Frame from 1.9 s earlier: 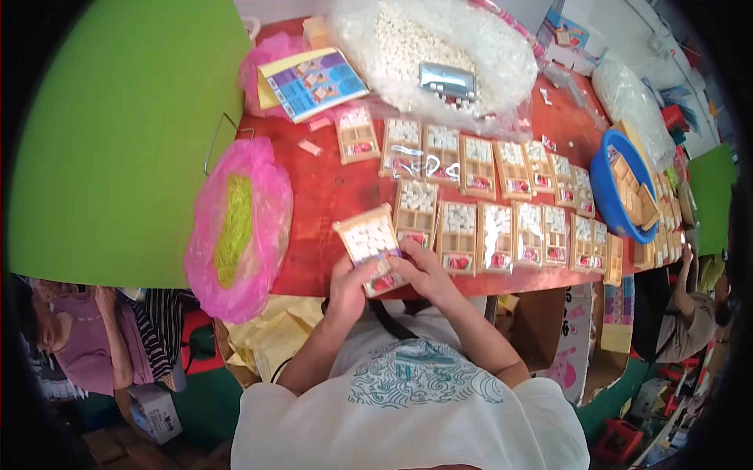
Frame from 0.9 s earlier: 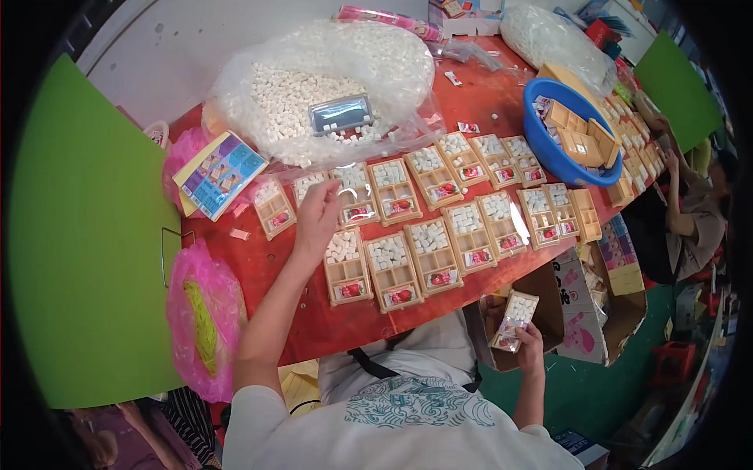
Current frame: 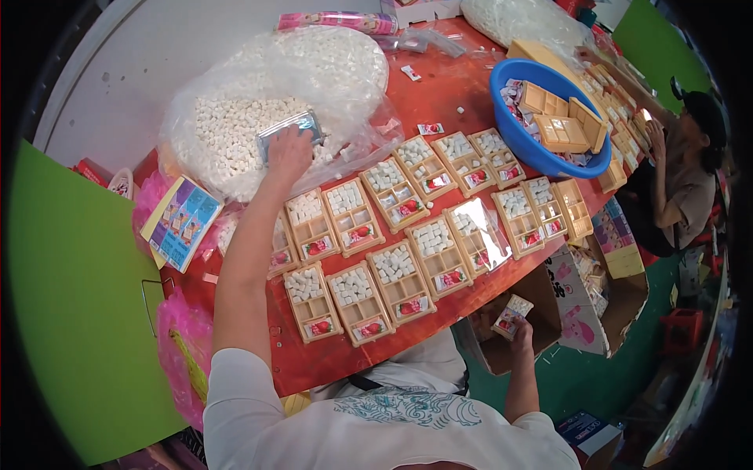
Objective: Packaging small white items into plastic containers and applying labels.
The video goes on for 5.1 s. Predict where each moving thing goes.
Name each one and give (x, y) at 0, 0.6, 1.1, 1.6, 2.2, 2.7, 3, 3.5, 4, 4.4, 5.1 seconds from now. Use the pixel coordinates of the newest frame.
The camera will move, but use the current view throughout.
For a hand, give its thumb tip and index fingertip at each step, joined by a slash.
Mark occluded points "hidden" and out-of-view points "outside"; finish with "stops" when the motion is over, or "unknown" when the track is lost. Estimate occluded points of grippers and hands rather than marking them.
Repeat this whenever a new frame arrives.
tan tray of white pieces with purple label: (512, 317) (496, 313) hidden hidden hidden hidden hidden hidden hidden hidden hidden
clear plastic lid: hidden hidden hidden hidden hidden hidden hidden (286, 136) (287, 192) (367, 300) (315, 297)
clear plastic lid: hidden hidden hidden hidden hidden hidden hidden hidden hidden (383, 285) (402, 312)
left hand: (305, 146)/(305, 142) (272, 150)/(274, 144) (266, 155)/(267, 147) (276, 197)/(276, 183) (274, 202)/(274, 187) (273, 210)/(272, 194) (271, 216)/(267, 197) (268, 212)/(262, 192) (263, 202)/(270, 185) (360, 298)/(361, 292) (324, 322)/(310, 303)
right hand: (515, 317)/(510, 310) (503, 314)/(499, 314) (524, 260)/(523, 249) (305, 149)/(301, 148) (305, 150)/(305, 150) (306, 149)/(304, 150) (306, 148)/(304, 144) (294, 120)/(296, 116) (288, 153)/(287, 164) (392, 290)/(383, 277) (415, 300)/(408, 290)

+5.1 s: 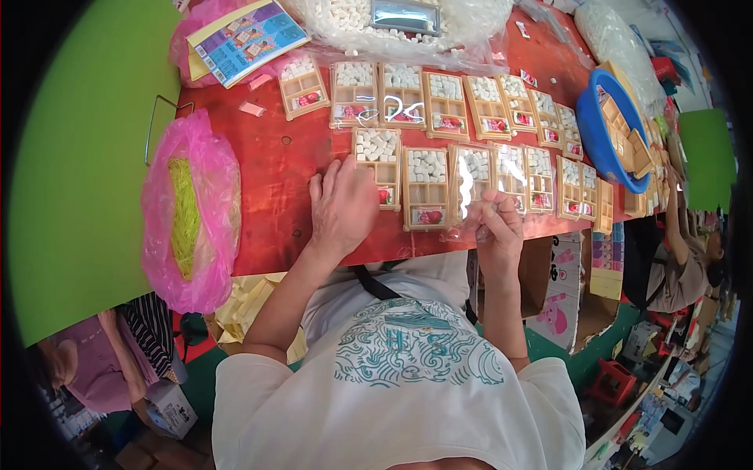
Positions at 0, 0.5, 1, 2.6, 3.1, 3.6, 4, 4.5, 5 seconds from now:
tan compartment tray of white pieces: (376, 167) (376, 167) (376, 167) (379, 166) (355, 176) (320, 200) (317, 200) (315, 213) (316, 214)
clear plastic lid: (376, 167) (376, 166) (371, 163) (377, 167) (355, 177) (322, 199) (319, 200) (317, 213) (319, 213)
clear plastic lid: (471, 215) (536, 168) (576, 123) hidden hidden hidden hidden hidden hidden
left hand: (374, 197)/(369, 171) (385, 192)/(386, 156) (379, 192)/(382, 157) (387, 192)/(385, 159) (369, 210)/(362, 178) (334, 222)/(328, 199) (333, 222)/(326, 196) (324, 233)/(317, 208) (324, 245)/(318, 224)
right hand: (489, 207)/(486, 195) (525, 178)/(529, 162) (574, 143)/(576, 132) (406, 141)/(408, 137) (372, 164)/(374, 159) (341, 177)/(339, 164) (335, 176)/(325, 156) (333, 198)/(320, 169) (323, 189)/(310, 171)

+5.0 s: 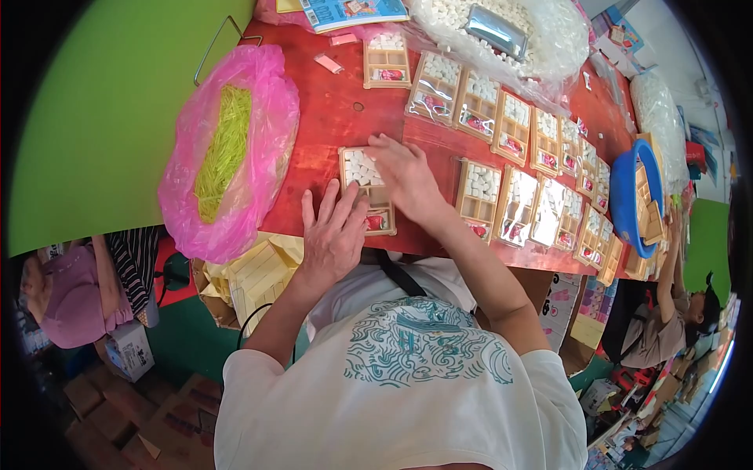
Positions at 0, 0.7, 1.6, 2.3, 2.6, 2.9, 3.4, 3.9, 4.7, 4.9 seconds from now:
tan compartment tray of white pieces: (367, 190) (365, 192) (367, 183) (373, 174) (377, 170) stops
clear plastic lid: (367, 190) (365, 192) hidden (372, 174) (376, 170) stops
yellow-backed sheet of labels: (353, 8) (353, 8) (353, 8) (353, 8) (353, 8) outside (335, 1) (346, 4) outside outside
blue label strip: (358, 14) (358, 14) (358, 14) (358, 14) (358, 14) (358, 14) (350, 24) (365, 26) outside outside
left hand: (363, 224)/(364, 201) (367, 238)/(367, 210) (384, 231)/(379, 185) (392, 217)/(387, 172) (396, 216)/(395, 170) (396, 214)/(397, 170) (325, 41)/(334, 41) (348, 50)/(357, 56) (332, 41)/(344, 44) (307, 33)/(317, 32)
right hand: (379, 168)/(371, 146) (357, 139)/(350, 124) (343, 202)/(357, 152) (395, 138)/(392, 114) (358, 53)/(359, 32) (345, 29)/(341, 10) (351, 45)/(341, 26) (358, 43)/(356, 37) outside (563, 2)/outside

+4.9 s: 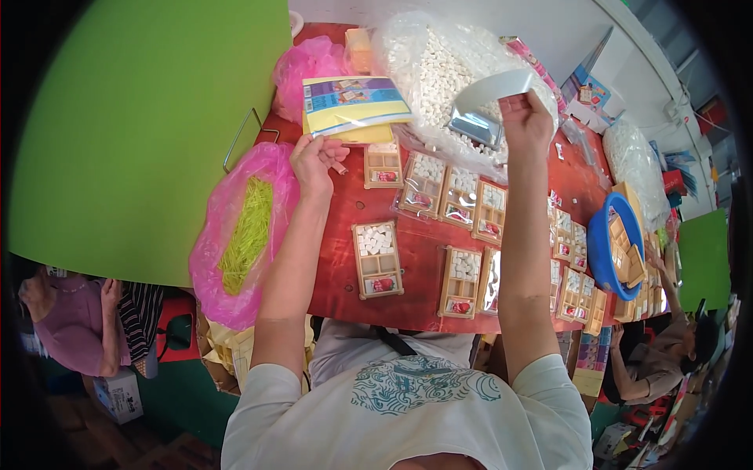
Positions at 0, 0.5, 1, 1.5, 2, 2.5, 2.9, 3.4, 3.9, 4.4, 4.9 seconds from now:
yellow-backed sheet of labels: (355, 105) (342, 44) (361, 113) stops
blue label strip: (492, 88) (512, 184) (473, 200) (412, 252) (405, 268) (416, 279) (436, 275) (410, 304) (387, 245) (368, 267) (371, 265)
left hand: (319, 136)/(327, 135) (307, 49)/(314, 47) (409, 171)/(396, 140) (404, 240)/(417, 216) (411, 256)/(416, 225) (419, 272)/(427, 245) (409, 284)/(418, 281) (393, 305)/(402, 294) (380, 307)/(386, 289) (378, 317)/(387, 302) (378, 297)/(379, 277)
right hand: (528, 90)/(523, 82) (552, 178)/(542, 163) (510, 197)/(500, 191) (446, 229)/(439, 221) (421, 242)/(424, 237) (437, 247)/(441, 241) (477, 250)/(486, 234) (430, 300)/(430, 296) (411, 241)/(410, 239) (377, 254)/(379, 254) (381, 254)/(380, 251)

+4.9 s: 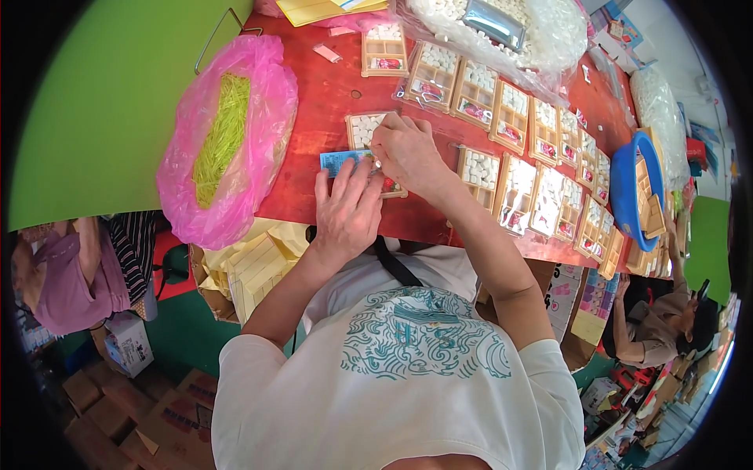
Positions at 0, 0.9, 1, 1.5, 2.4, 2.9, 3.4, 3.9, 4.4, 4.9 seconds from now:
tan compartment tray of white pieces: (375, 155) (376, 152) (376, 151) (376, 153) (384, 159) (394, 160) (388, 180) (367, 176) (356, 232) (360, 240)
clear plastic lid: (375, 155) (376, 152) (376, 151) (376, 153) (384, 159) (393, 160) (388, 180) (362, 178) hidden hidden
blue label strip: (369, 162) (376, 158) (376, 157) (373, 159) (384, 167) (393, 178) (399, 196) (387, 200) (385, 267) (387, 263)
left hand: (377, 200)/(379, 175) (381, 198)/(377, 167) (381, 198)/(378, 166) (387, 201)/(382, 165) (385, 207)/(384, 172) (374, 188)/(372, 155) (370, 183)/(376, 165) (343, 178)/(350, 150) (329, 214)/(358, 210) (343, 227)/(356, 228)
right hand: (382, 150)/(381, 147) (401, 183)/(394, 159) (397, 186)/(392, 160) (383, 125)/(384, 109) (390, 115)/(392, 125) (421, 128)/(413, 124) (422, 143)/(409, 134) (424, 185)/(420, 188) (403, 246)/(408, 236) (395, 251)/(402, 244)

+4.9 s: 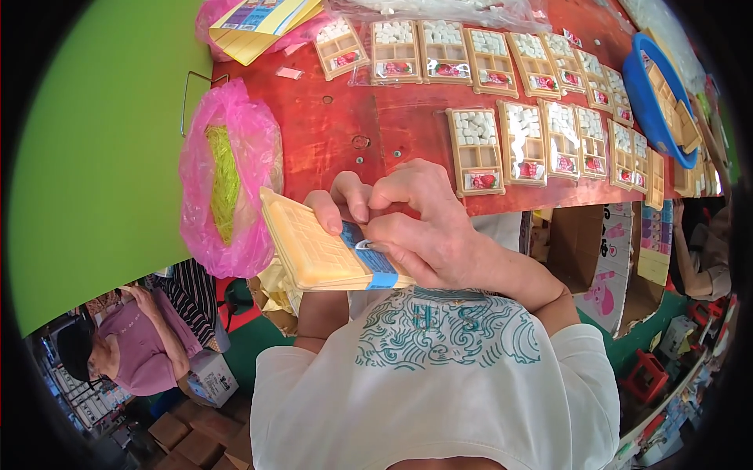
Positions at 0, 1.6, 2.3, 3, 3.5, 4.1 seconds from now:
tan compartment tray of white pieces: (329, 244) (375, 179) (397, 183) (453, 174) (566, 231) (589, 244)
clear plastic lid: hidden (377, 178) (395, 182) (420, 170) (540, 229) hidden
blue label strip: (369, 257) (388, 201) (403, 203) (425, 190) (534, 245) hidden
left hand: (315, 236)/(331, 232) (370, 176)/(374, 151) (363, 154)/(380, 140) (410, 194)/(418, 168) (533, 247)/(538, 236) (529, 202)/(537, 187)
right hand: (380, 243)/(381, 235) (398, 181)/(391, 162) (408, 166)/(399, 154) (431, 196)/(430, 179) (539, 249)/(537, 223) (547, 272)/(558, 273)

